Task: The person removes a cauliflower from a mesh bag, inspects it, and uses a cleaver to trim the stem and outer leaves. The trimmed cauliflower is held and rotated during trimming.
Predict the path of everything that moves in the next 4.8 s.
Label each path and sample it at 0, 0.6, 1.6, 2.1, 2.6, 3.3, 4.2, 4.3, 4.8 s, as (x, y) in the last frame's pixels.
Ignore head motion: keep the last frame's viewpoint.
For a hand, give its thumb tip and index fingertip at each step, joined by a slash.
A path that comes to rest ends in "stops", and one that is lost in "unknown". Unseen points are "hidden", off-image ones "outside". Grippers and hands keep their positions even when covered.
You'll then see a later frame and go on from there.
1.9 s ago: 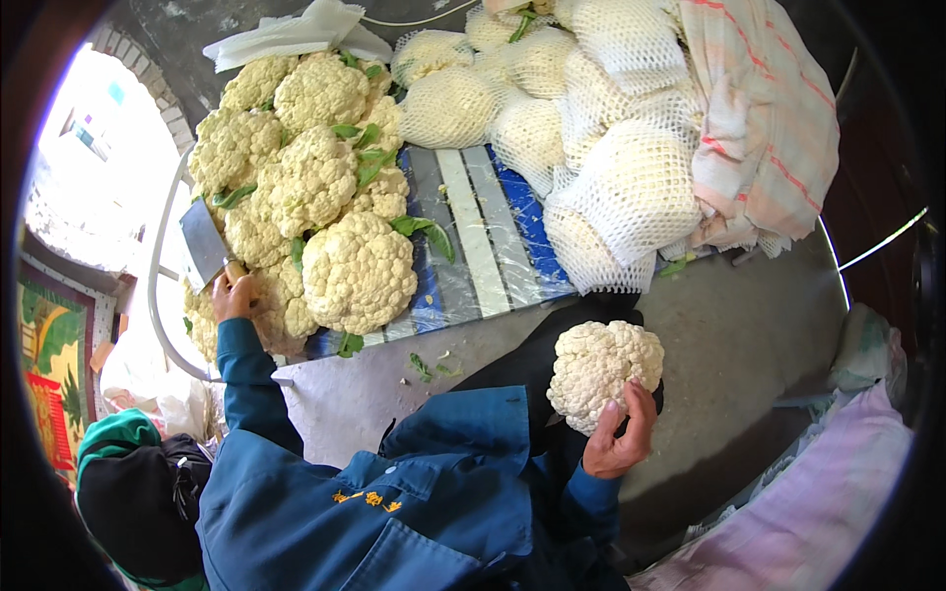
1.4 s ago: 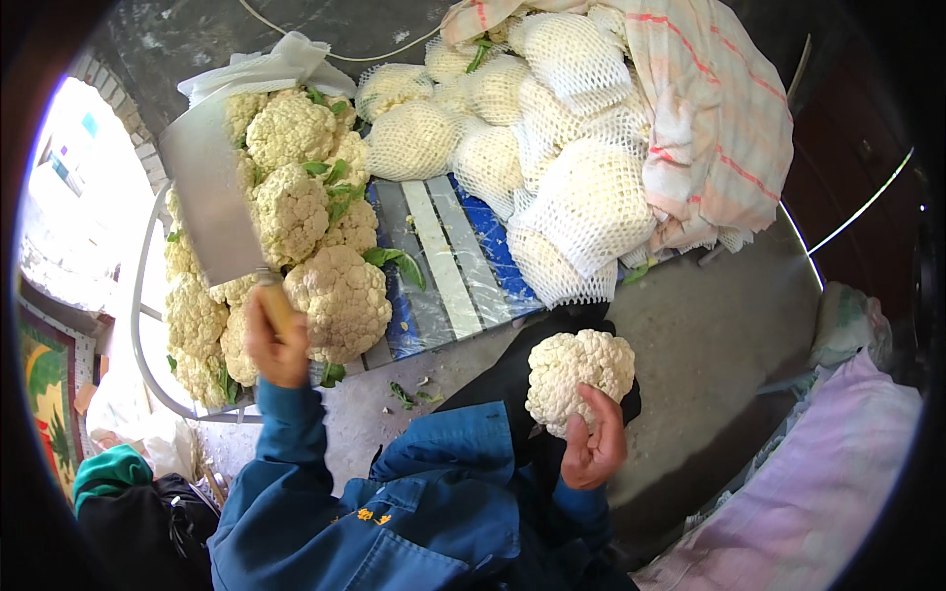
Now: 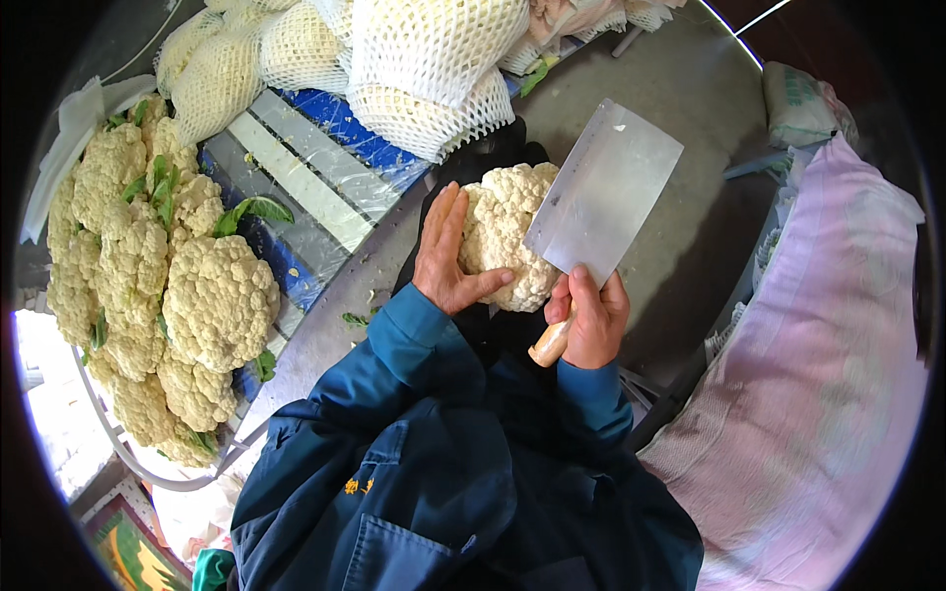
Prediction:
cleaver with wooden handle: (600, 204) (592, 200) (618, 203) (599, 205) (593, 200) (608, 210) (573, 169) (569, 167) (569, 153)
right hand: (582, 265)/(572, 270) (578, 260)/(568, 266) (605, 255)/(597, 248) (583, 267)/(573, 271) (578, 258)/(570, 261) (588, 261)/(580, 259) (540, 248)/(540, 240) (537, 246)/(538, 238) (535, 236)/(534, 230)

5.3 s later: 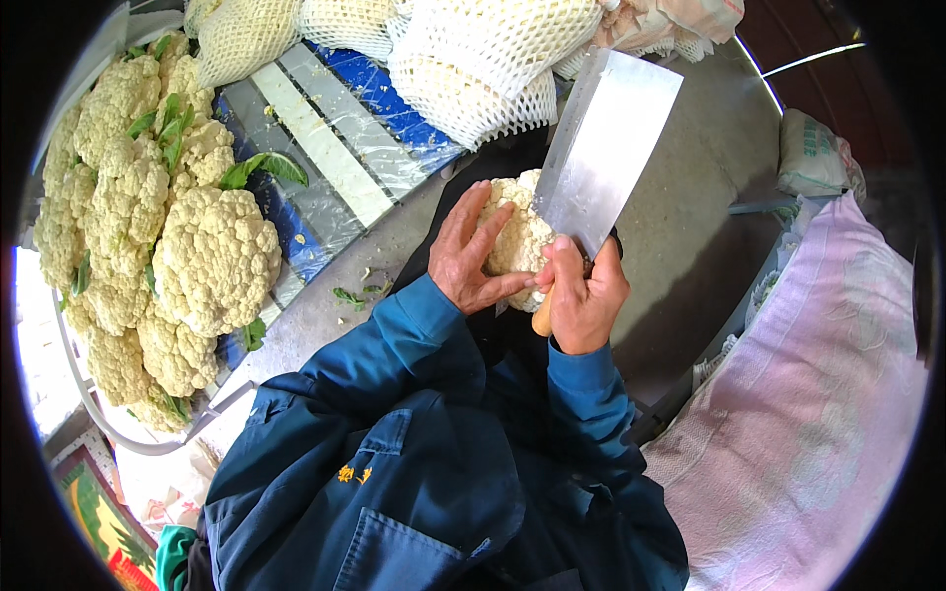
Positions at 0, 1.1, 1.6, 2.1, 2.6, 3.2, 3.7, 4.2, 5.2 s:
cleaver with wooden handle: (605, 163) (603, 180) (599, 185) (624, 180) (636, 201) (633, 237) (624, 243) (618, 251) (679, 227)
right hand: (561, 238)/(563, 238) (567, 242)/(564, 228) (565, 235)/(561, 221) (593, 236)/(586, 227) (600, 268)/(595, 255) (590, 306)/(586, 302) (581, 302)/(575, 291) (577, 299)/(571, 288) (643, 305)/(635, 298)

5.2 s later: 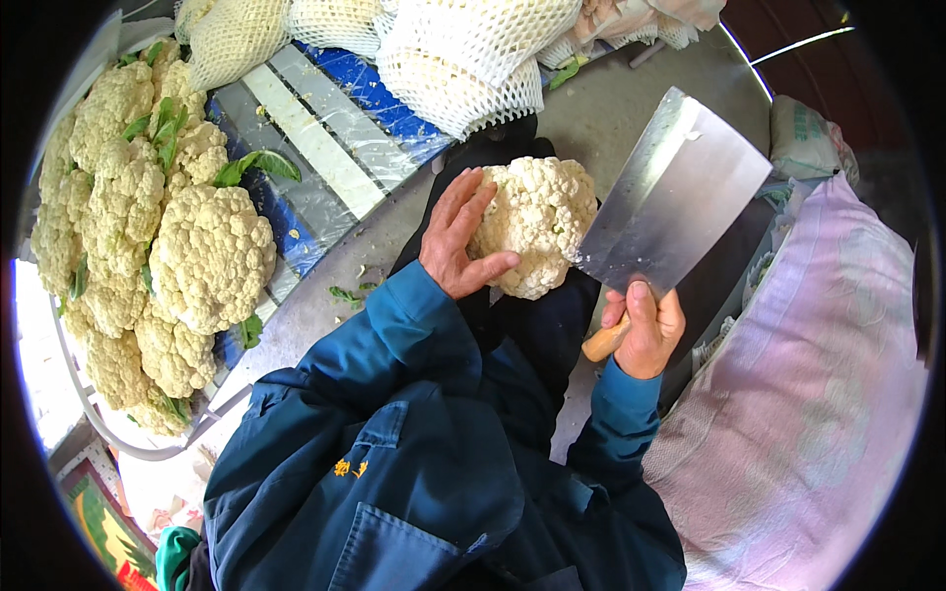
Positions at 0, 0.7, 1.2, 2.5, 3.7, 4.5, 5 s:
cleaver with wooden handle: (668, 204) (654, 221) (687, 205) (615, 252) (619, 267) (601, 289) (617, 272)
left hand: (512, 255)/(492, 187) (500, 202)/(506, 187) (492, 258)/(458, 187) unknown
right hand: (637, 284)/(628, 277) (632, 287)/(620, 283) (660, 279)/(655, 273) (664, 270)/(688, 290) (663, 287)/(681, 300) (649, 302)/(664, 319) (660, 295)/(679, 314)

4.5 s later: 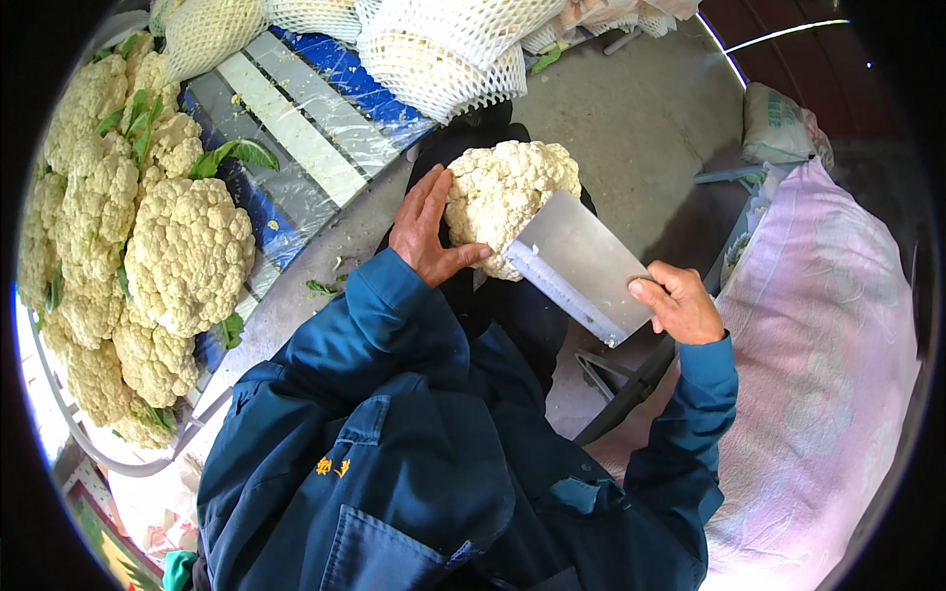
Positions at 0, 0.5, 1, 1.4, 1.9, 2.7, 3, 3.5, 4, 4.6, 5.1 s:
cleaver with wooden handle: (587, 270) (602, 253) (598, 258) (605, 258) (597, 259) (613, 252) (603, 255) (600, 258) (596, 259) (594, 260) (601, 256)
right hand: (634, 282)/(650, 298) (646, 275)/(664, 293) (641, 278)/(658, 296) (648, 278)/(665, 295) (640, 278)/(657, 295) (656, 279)/(661, 294) (646, 282)/(660, 298) (645, 285)/(669, 299) (643, 286)/(665, 302) stops

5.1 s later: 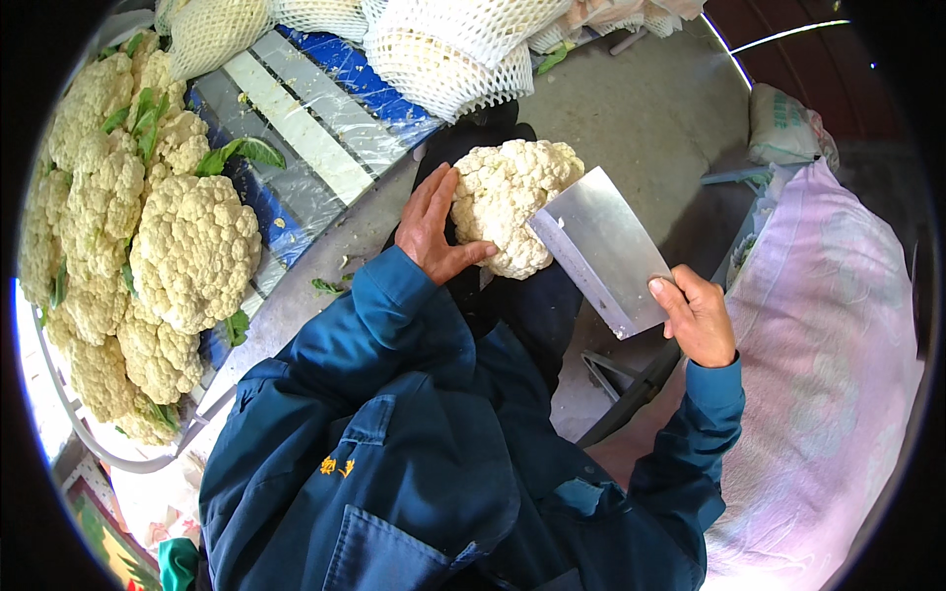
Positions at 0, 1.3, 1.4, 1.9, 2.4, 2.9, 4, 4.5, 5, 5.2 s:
white cauliflower head: (514, 207) (516, 205) (514, 206) (515, 206) (517, 205) (514, 204) (515, 215) (504, 225) stops
cleaver with wooden handle: (608, 256) (604, 268) (605, 266) (588, 280) (633, 235) (623, 225) (594, 208) stops
left hand: (488, 251)/(450, 171) (487, 250)/(451, 172) (487, 250)/(451, 171) (487, 251)/(450, 172) (484, 247)/(448, 171) (481, 223)/(447, 155) (490, 219)/(480, 153) (466, 188)/(484, 184) (487, 254)/(489, 180) (486, 257)/(487, 185)
right hand: (653, 283)/(668, 302) (645, 289)/(660, 311) (646, 288)/(661, 309) (637, 296)/(652, 314) (663, 265)/(656, 285) (630, 261)/(620, 268) (597, 245)/(577, 246) stops

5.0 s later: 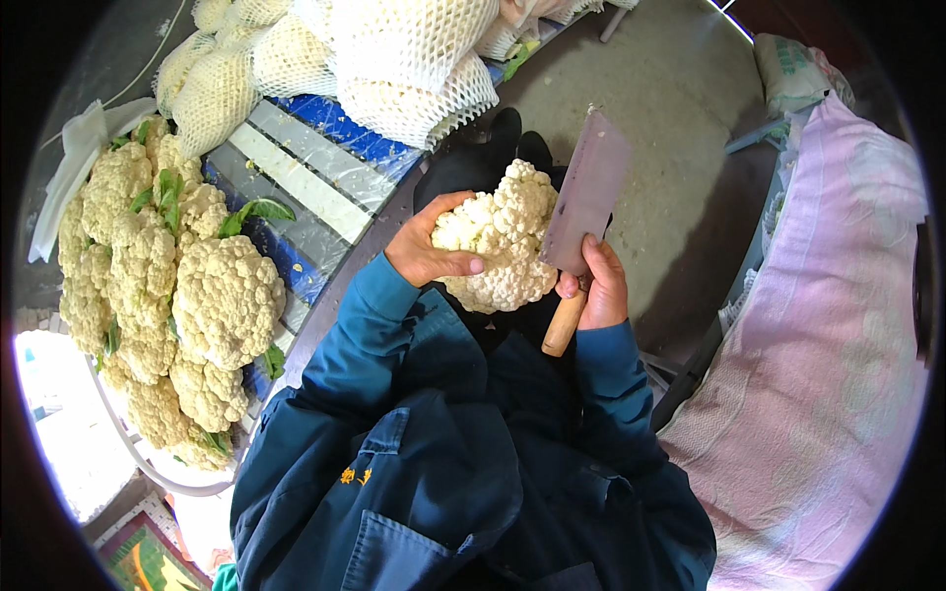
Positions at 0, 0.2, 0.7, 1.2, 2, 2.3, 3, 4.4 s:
white cauliflower head: (501, 241) (500, 241) (490, 228) (494, 218) (501, 219) (500, 221) (495, 226) (497, 231)
cleaver with wooden handle: (585, 202) (582, 201) (577, 170) (578, 151) (595, 150) (579, 131) (529, 125) (522, 124)
left hand: (480, 267)/(475, 196) (481, 270)/(475, 201) (456, 247)/(448, 200) (464, 234)/(452, 198) (462, 204)/(462, 192) (461, 205)/(464, 192) (462, 202)/(470, 195) (465, 205)/(473, 195)
right hand: (596, 234)/(579, 240) (594, 234)/(578, 239) (594, 207)/(575, 214) (596, 182)/(585, 192) (606, 190)/(594, 194) (580, 195)/(581, 194) (542, 190)/(551, 190) (532, 185)/(541, 189)

